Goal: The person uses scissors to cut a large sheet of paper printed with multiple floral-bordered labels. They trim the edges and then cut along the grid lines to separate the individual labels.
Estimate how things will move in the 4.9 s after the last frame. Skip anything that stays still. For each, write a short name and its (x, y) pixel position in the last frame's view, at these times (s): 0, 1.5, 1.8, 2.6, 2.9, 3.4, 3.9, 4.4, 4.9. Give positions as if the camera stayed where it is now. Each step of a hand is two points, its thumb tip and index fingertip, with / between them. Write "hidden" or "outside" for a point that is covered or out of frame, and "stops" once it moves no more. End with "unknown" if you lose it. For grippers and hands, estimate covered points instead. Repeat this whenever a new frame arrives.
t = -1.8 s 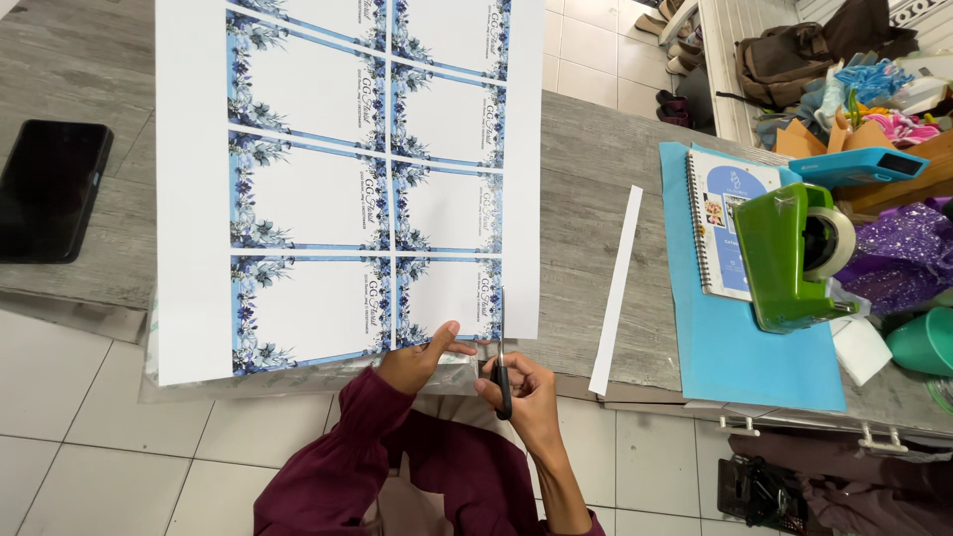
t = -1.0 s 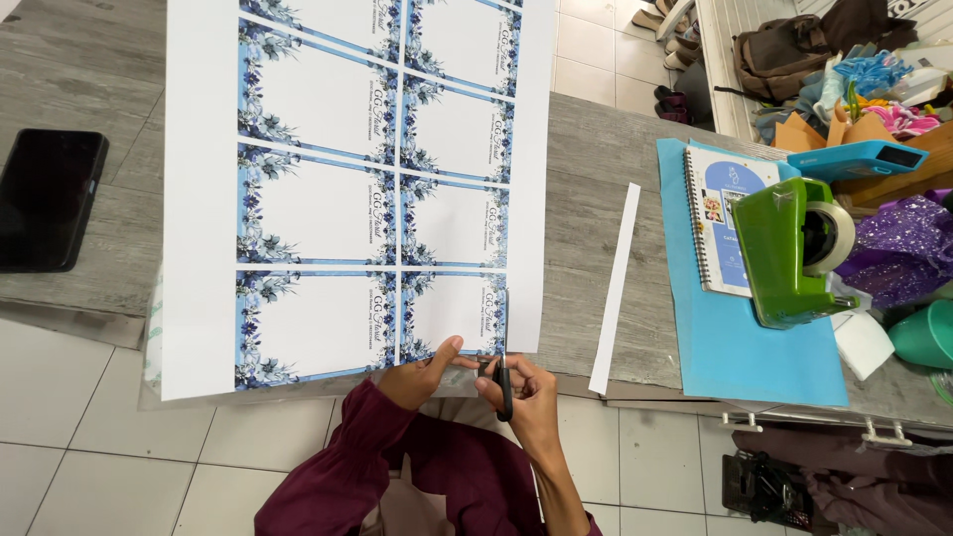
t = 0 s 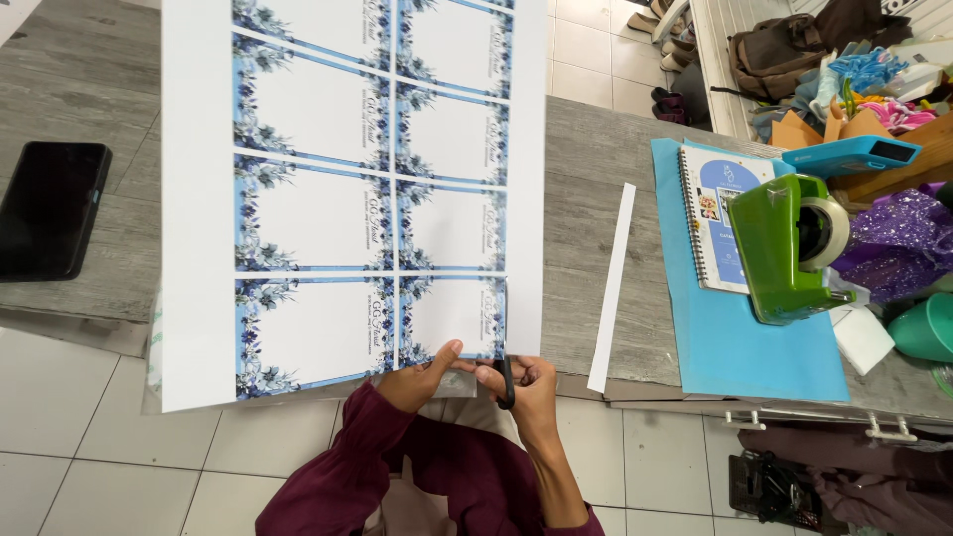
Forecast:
large sheet of blue floral labels: (359, 125) (338, 123) (352, 127) (373, 134) (375, 138) (408, 154) (404, 156) (400, 155) (394, 160)
black-handled scissors: (506, 354) (501, 378) (558, 443) (524, 355) (516, 362) (533, 347) (526, 349) stops
left hand: (449, 388)/(460, 352) (441, 359)/(464, 354) (436, 390)/(454, 348) (449, 398)/(456, 360) (449, 401)/(460, 369) (476, 390)/(482, 388) (470, 392)/(487, 387) (472, 399)/(480, 402) (465, 395)/(478, 417)
right hand: (480, 377)/(490, 380) (517, 429)/(477, 417) (610, 499)/(551, 452) (533, 402)/(501, 384) (535, 402)/(491, 403) (523, 375)/(520, 389) (508, 373)/(513, 389) (502, 373)/(520, 392) (502, 369)/(508, 385)

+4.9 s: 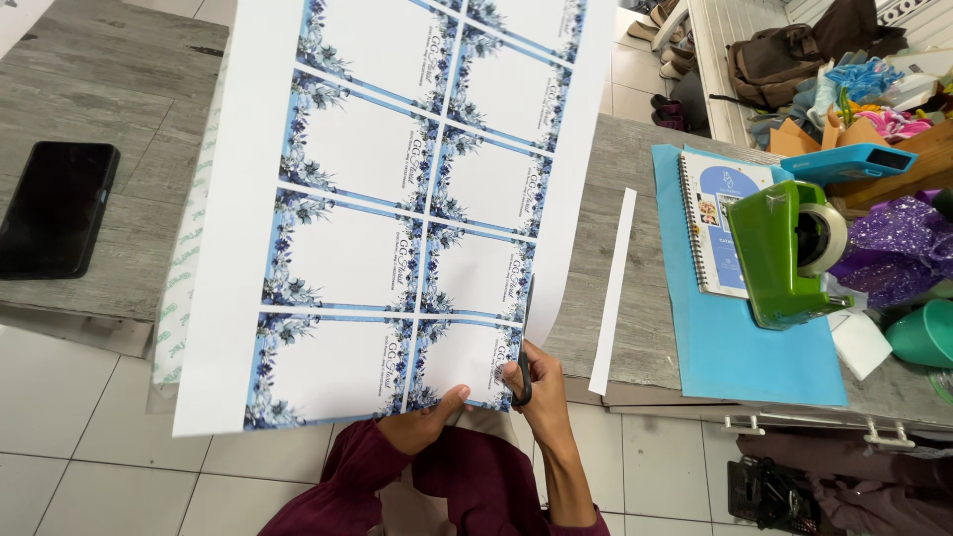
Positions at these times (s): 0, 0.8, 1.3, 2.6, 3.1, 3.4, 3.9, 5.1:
large sheet of blue floral labels: (399, 162) (391, 170) (394, 174) (399, 172) (403, 177) (398, 181) (397, 185) (400, 194)
black-handled scissors: (524, 344) (518, 342) (521, 340) (524, 333) (527, 328) (525, 330) (525, 329) (529, 319)
left hand: (468, 395)/(480, 418) (463, 402)/(473, 406) (461, 405)/(463, 380) (462, 409)/(458, 387) (461, 414)/(453, 386) (457, 412)/(459, 400) (461, 420)/(460, 415) (457, 424)/(463, 426)
right hand: (505, 369)/(510, 386) (500, 367)/(516, 387) (501, 366)/(519, 387) (505, 358)/(517, 376) (512, 353)/(524, 375) (509, 353)/(526, 376) (507, 351)/(523, 374) (511, 343)/(519, 365)

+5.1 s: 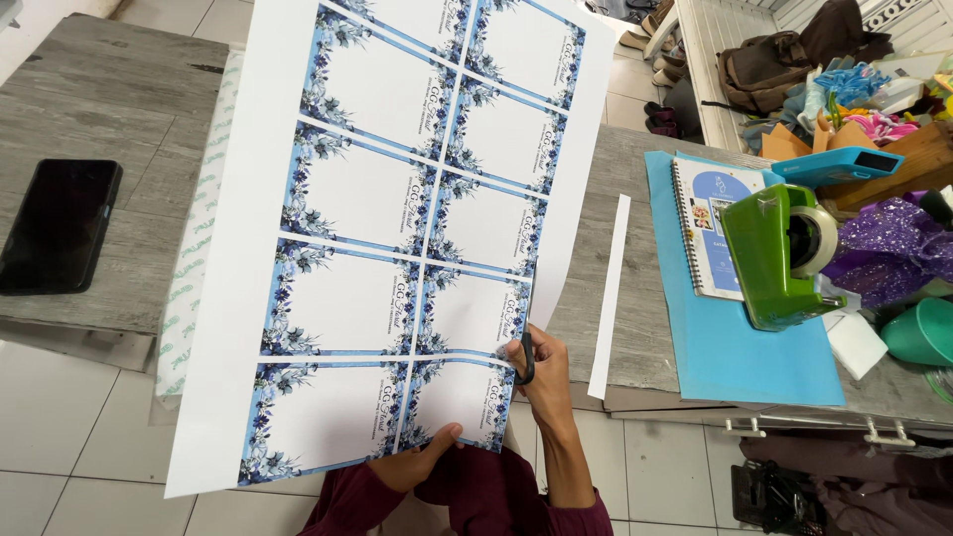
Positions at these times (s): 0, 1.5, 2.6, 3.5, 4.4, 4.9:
large sheet of blue floral labels: (398, 205) (401, 217) (398, 229) (402, 234) (397, 256) (396, 265)
left hand: (458, 432)/(464, 433) (458, 445)/(456, 473) (453, 457)/(450, 483) (451, 464)/(452, 479) (440, 477)/(443, 504) unknown

